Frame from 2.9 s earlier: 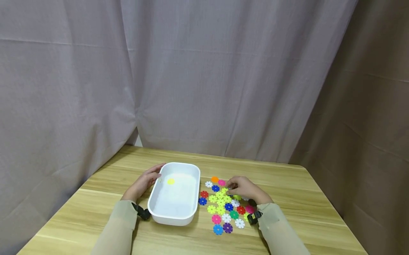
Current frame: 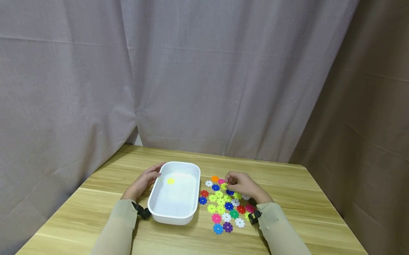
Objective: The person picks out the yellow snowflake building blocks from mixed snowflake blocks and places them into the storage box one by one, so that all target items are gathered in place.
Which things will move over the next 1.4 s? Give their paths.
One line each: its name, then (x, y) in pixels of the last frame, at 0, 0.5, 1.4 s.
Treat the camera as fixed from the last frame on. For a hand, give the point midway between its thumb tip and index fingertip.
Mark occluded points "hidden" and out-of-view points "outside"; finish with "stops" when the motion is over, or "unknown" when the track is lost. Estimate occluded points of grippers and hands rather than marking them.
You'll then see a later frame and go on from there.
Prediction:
yellow snowflake block: (224, 186) (223, 184) (215, 179)
right hand: (232, 185) (231, 183) (222, 177)

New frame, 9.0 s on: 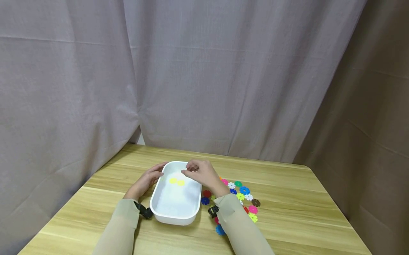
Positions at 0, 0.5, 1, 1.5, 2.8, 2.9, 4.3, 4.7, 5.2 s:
right hand: (191, 170) (193, 170) (197, 171) (206, 172) (228, 172) (231, 173) (246, 194) stops

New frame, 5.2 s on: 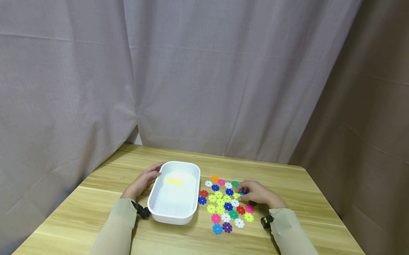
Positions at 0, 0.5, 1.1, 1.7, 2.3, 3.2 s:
yellow snowflake block: (236, 196) (237, 195) (237, 192) (235, 186) (229, 183) (219, 180)
right hand: (243, 194) (244, 194) (244, 190) (241, 184) (235, 182) (226, 179)

